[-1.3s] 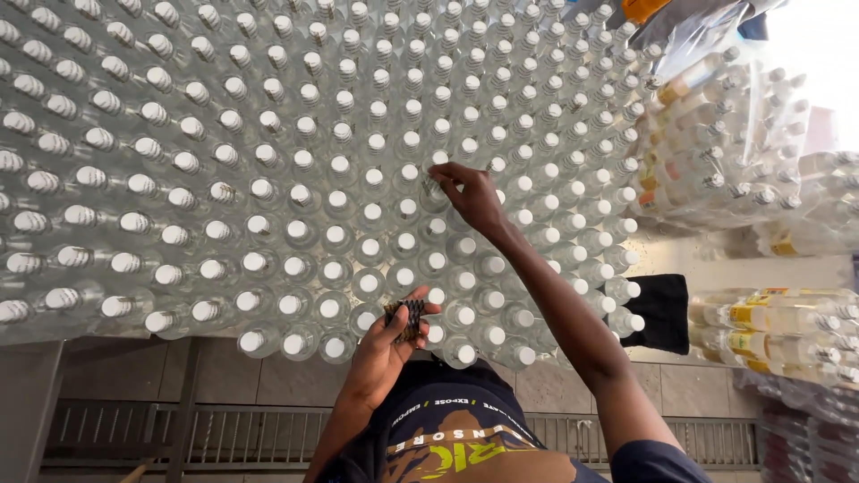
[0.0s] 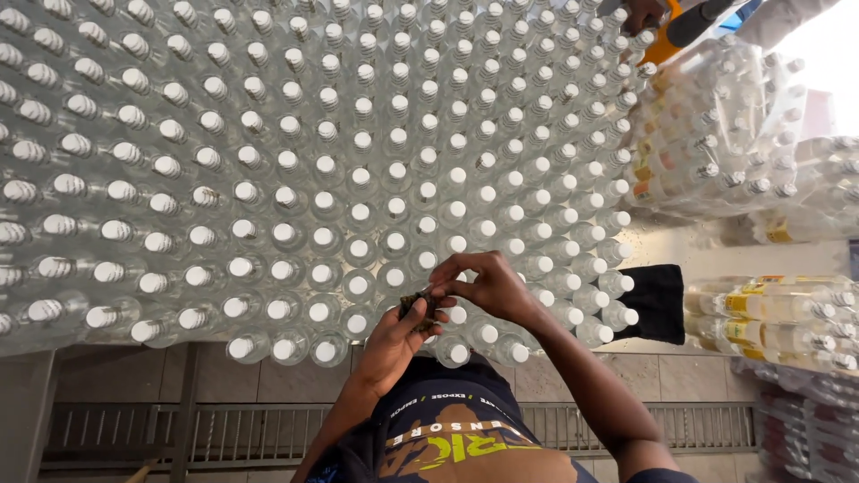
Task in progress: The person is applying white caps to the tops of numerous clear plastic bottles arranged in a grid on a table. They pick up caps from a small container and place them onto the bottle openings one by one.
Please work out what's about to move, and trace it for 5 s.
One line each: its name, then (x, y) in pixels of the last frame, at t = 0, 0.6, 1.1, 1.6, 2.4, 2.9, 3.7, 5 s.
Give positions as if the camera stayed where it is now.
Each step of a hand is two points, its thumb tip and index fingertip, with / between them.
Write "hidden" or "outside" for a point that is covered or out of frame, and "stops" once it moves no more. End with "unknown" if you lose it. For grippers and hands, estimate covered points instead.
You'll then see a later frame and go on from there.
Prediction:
left hand: (422, 299)/(444, 296) (408, 303)/(429, 288) (408, 301)/(429, 285) (410, 302)/(430, 287) (445, 310)/(463, 310) (432, 303)/(448, 288) (423, 307)/(441, 291) (435, 303)/(448, 289)
right hand: (434, 289)/(431, 280) (450, 161)/(448, 152) (453, 181)/(461, 171) (454, 185)/(457, 165) (447, 310)/(439, 293) (468, 215)/(465, 204) (457, 218)/(460, 213) (485, 203)/(479, 193)

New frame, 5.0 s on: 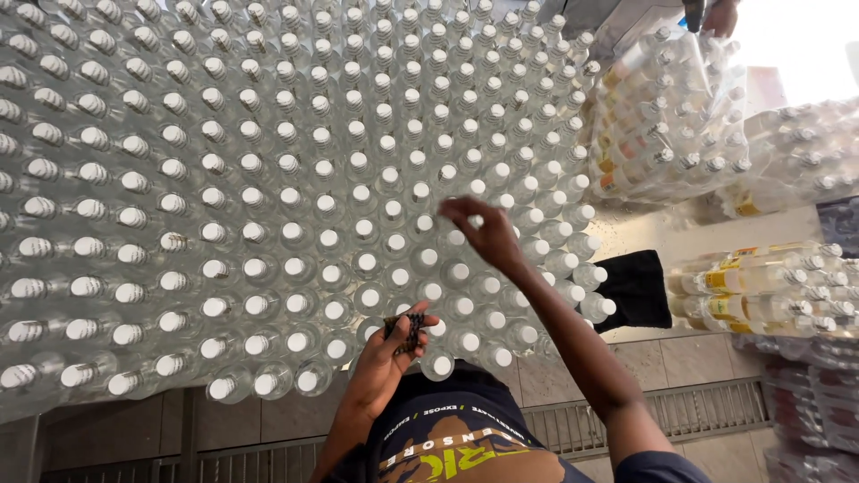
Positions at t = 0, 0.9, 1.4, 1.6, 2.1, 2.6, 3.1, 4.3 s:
bunch of black-printed plastic cap seals: (404, 331) (403, 330) (421, 322) (427, 326) (419, 323) (418, 327) (420, 326) (435, 323)
clear plastic cap seal: (440, 219) (451, 204) hidden hidden hidden hidden hidden hidden
left hand: (406, 320)/(422, 304) (405, 316)/(426, 302) (427, 316)/(442, 315) (435, 318)/(450, 316) (421, 311)/(439, 296) (418, 314)/(436, 300) (422, 311)/(439, 299) (436, 309)/(453, 299)
right hand: (446, 215)/(439, 206) (448, 212)/(455, 208) (438, 321)/(438, 307) (445, 316)/(445, 302) (481, 186)/(476, 178) (474, 192)/(479, 175) (476, 200)/(468, 174) (507, 166)/(499, 161)

